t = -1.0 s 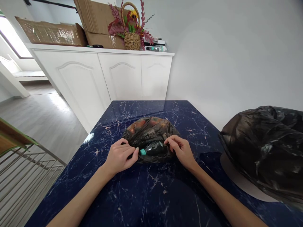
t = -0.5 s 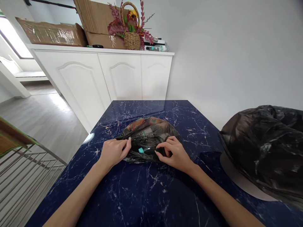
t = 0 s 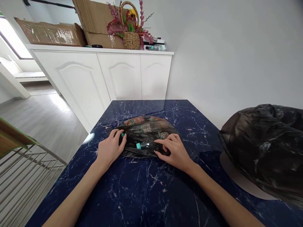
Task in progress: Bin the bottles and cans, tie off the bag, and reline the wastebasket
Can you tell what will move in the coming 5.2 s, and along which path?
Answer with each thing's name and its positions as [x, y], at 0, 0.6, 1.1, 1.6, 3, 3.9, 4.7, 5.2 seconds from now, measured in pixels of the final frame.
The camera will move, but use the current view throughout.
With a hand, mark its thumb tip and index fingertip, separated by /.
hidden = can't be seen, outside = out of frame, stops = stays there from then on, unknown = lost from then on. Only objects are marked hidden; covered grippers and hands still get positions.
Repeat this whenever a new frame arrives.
small black plastic bag: [147, 134] [147, 135] [148, 135] [144, 136] [140, 139] [140, 136] [140, 141] [146, 142]
clear bottle with teal cap: [138, 134] [138, 134] [141, 138] [132, 133] [82, 134] stops
clear bottle with teal cap: [150, 147] [150, 147] [150, 147] [150, 147] [150, 147] [148, 149] [65, 158] [71, 152]
left hand: [126, 135]/[123, 130] [131, 140]/[125, 129] [134, 141]/[130, 132] [119, 129]/[116, 125] [77, 120]/[53, 115] [139, 153]/[136, 145] [49, 140]/[41, 140] [50, 138]/[20, 127]
right hand: [157, 150]/[155, 142] [163, 142]/[161, 131] [166, 138]/[165, 129] [166, 137]/[165, 129] [165, 139]/[163, 130] [172, 132]/[168, 126] [167, 138]/[166, 131] [159, 150]/[150, 146]

